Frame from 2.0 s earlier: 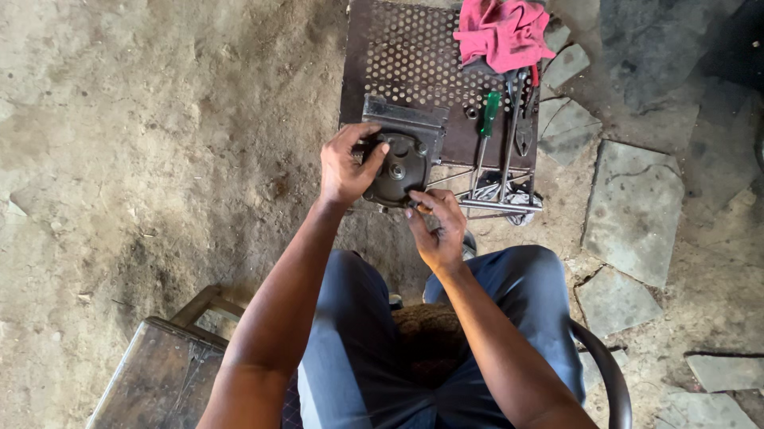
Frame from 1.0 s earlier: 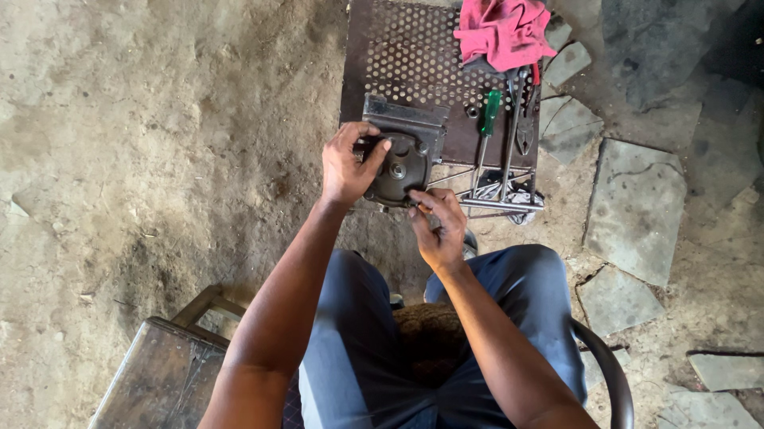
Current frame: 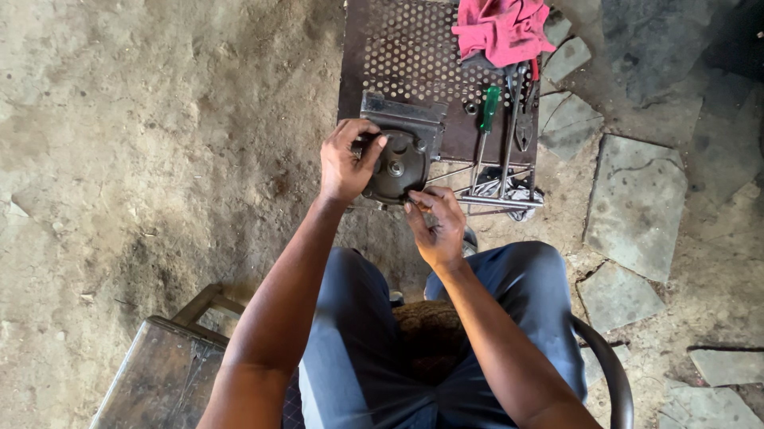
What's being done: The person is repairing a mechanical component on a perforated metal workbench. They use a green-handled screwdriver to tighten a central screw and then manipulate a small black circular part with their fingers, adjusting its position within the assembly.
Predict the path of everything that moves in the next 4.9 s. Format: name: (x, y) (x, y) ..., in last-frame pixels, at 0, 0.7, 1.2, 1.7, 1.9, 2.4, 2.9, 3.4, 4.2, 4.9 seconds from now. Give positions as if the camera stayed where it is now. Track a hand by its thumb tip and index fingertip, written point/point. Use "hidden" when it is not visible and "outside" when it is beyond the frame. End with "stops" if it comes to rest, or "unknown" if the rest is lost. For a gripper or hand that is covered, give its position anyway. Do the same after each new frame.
green-handled screwdriver: (485, 130) (485, 130) (485, 130) (488, 125) (498, 112) (427, 128) (413, 147) (394, 169) stops
left hand: (382, 136)/(374, 128) (378, 138)/(378, 128) (375, 138)/(376, 127) (377, 136)/(379, 123) (382, 150)/(384, 134) (394, 160)/(399, 144) (394, 166)/(394, 154) (393, 162)/(395, 145) (384, 206)/(362, 117) (387, 206)/(364, 120)
right hand: (408, 205)/(411, 194) (424, 178)/(427, 169) (422, 149)/(427, 138) (480, 129)/(499, 116) (494, 118)/(515, 92) (420, 127)/(434, 103) (404, 158)/(438, 95) (425, 112)/(438, 151) (424, 89)/(441, 128) (421, 74)/(424, 128)

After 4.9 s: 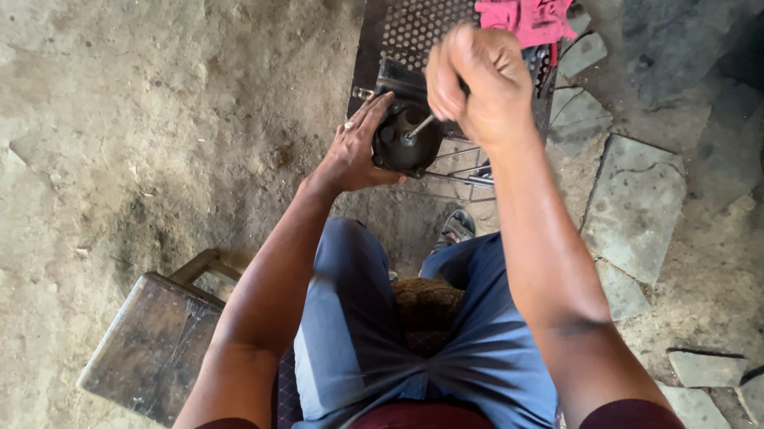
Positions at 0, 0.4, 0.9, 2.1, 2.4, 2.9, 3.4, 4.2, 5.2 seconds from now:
green-handled screwdriver: (436, 114) (431, 114) (425, 119) (427, 106) (421, 114) (422, 115) (420, 128) (423, 123) (419, 119)
left hand: (401, 180)/(387, 92) (410, 150)/(409, 129) (410, 146)/(408, 132) (406, 137)/(409, 125) (403, 137)/(408, 128) (411, 141)/(408, 129) (400, 135)/(411, 124) (408, 143)/(407, 135) (406, 139)/(408, 126)
right hand: (468, 32)/(460, 92) (469, 38)/(450, 94) (437, 83)/(429, 87) (465, 34)/(468, 80) (444, 72)/(438, 72) (433, 42)/(429, 83) (461, 96)/(482, 124) (450, 56)/(443, 106) (454, 66)/(437, 91)

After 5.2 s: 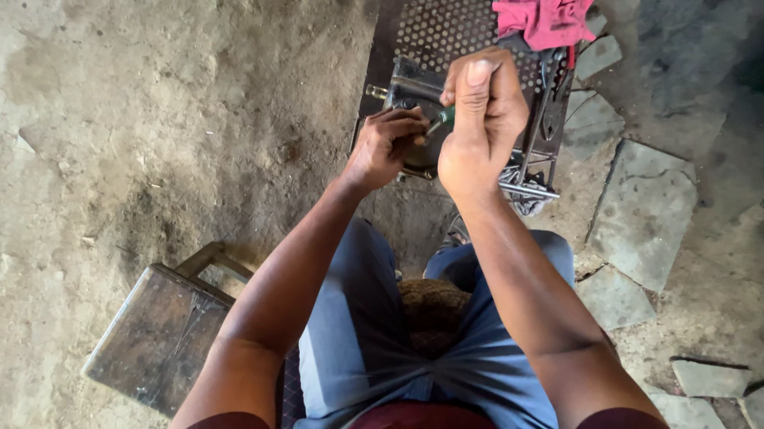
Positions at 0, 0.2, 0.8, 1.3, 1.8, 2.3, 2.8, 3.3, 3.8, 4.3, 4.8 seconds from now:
green-handled screwdriver: (443, 118) (440, 127) (454, 121) (463, 106) (465, 111) (467, 110) (465, 110) (460, 117) (461, 119) (462, 120) (456, 118)
left hand: (422, 138)/(425, 125) (423, 139)/(426, 128) (417, 135)/(426, 123) (407, 133)/(417, 103) (412, 180)/(407, 88) (410, 180)/(404, 89) (413, 185)/(407, 96) stops
right hand: (481, 66)/(460, 91) (488, 53)/(479, 113) (502, 71)/(472, 97) (514, 44)/(483, 54) (510, 32)/(493, 76) (505, 83)/(498, 36) (484, 107)/(458, 102) (472, 104)/(502, 77) (470, 107)/(488, 76) (475, 111)/(495, 78) (473, 102)/(477, 78)

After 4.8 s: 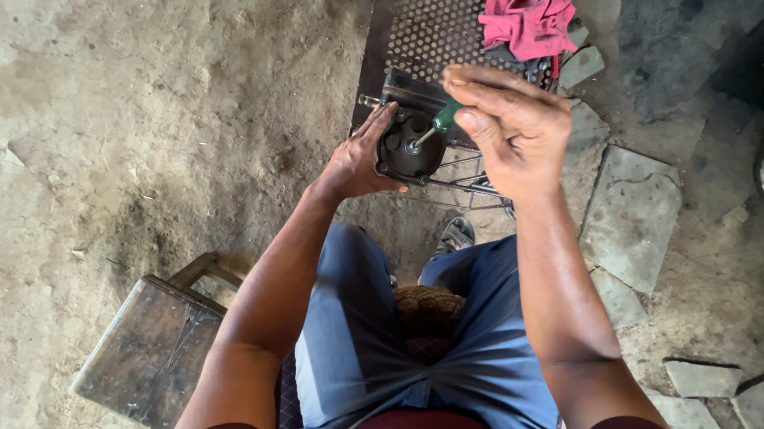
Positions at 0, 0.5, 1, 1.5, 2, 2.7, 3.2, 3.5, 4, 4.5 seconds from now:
right hand: (455, 110)/(459, 86) (449, 114)/(460, 90) (461, 109)/(473, 90) (445, 118)/(468, 91) (445, 130)/(467, 88) (450, 105)/(468, 81) (446, 111)/(466, 87) (466, 100)/(472, 75) (466, 101)/(476, 79) (464, 98)/(481, 76)

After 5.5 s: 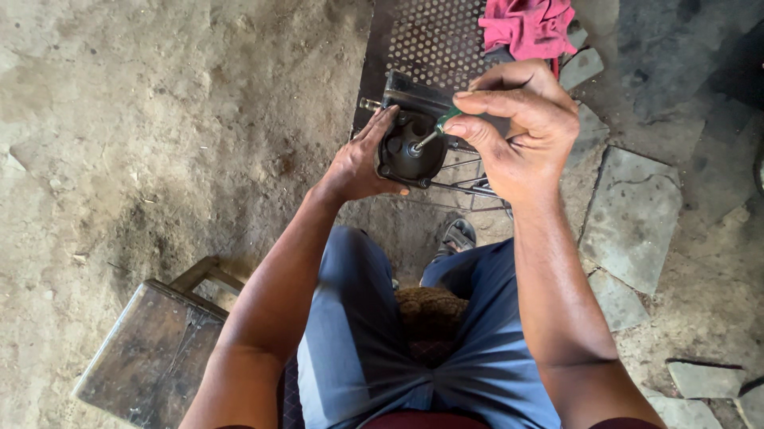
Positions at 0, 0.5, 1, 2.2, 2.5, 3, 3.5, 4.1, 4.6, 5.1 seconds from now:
green-handled screwdriver: (441, 129) (441, 129) (447, 124) (516, 122) (508, 125) (519, 122) stops
black circular metal cover: (413, 149) (413, 151) (414, 150) (419, 155) (412, 158) (411, 159) (405, 163) stops
left hand: (402, 193)/(391, 106) (403, 194)/(392, 105) (404, 194)/(392, 107) (402, 163)/(398, 112) (396, 127)/(393, 118) (397, 128)/(399, 117) (396, 134)/(388, 120) (397, 136)/(392, 115) (393, 133)/(393, 122) (399, 133)/(385, 124)
right hand: (445, 123)/(465, 97) (443, 134)/(465, 94) (467, 98)/(476, 74) (508, 139)/(522, 126) (493, 131)/(500, 122) (432, 145)/(441, 131) (434, 149)/(434, 135) stops

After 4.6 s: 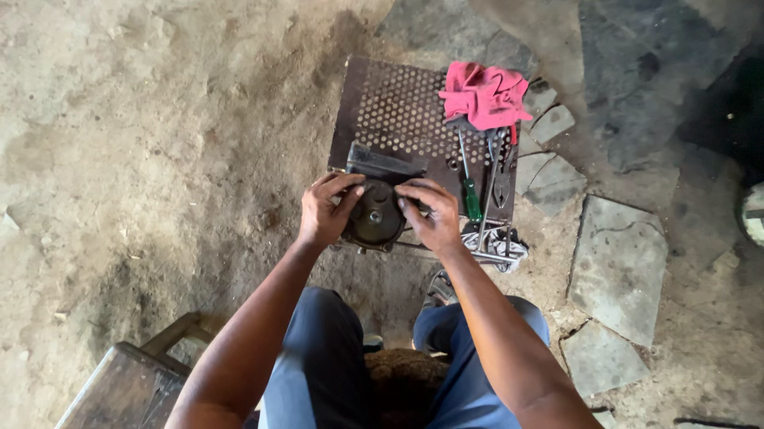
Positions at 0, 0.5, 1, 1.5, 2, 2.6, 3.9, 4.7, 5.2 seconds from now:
black circular metal cover: (375, 216) (373, 217) (374, 219) (373, 218) (374, 218) (374, 217) (382, 200) stops
left hand: (359, 189)/(359, 179) (365, 189)/(352, 180) (369, 193)/(355, 179) (367, 195)/(355, 181) (362, 191)/(360, 183) (359, 190)/(362, 179) (359, 231)/(360, 212) (356, 225)/(359, 209) (362, 227)/(351, 212)
right hand: (402, 201)/(400, 189) (399, 204)/(398, 188) (401, 206)/(399, 189) (402, 207)/(400, 191) (399, 204)/(402, 194) (397, 200)/(402, 192) (384, 236)/(402, 229) (391, 238)/(397, 219) (387, 233)/(400, 230)

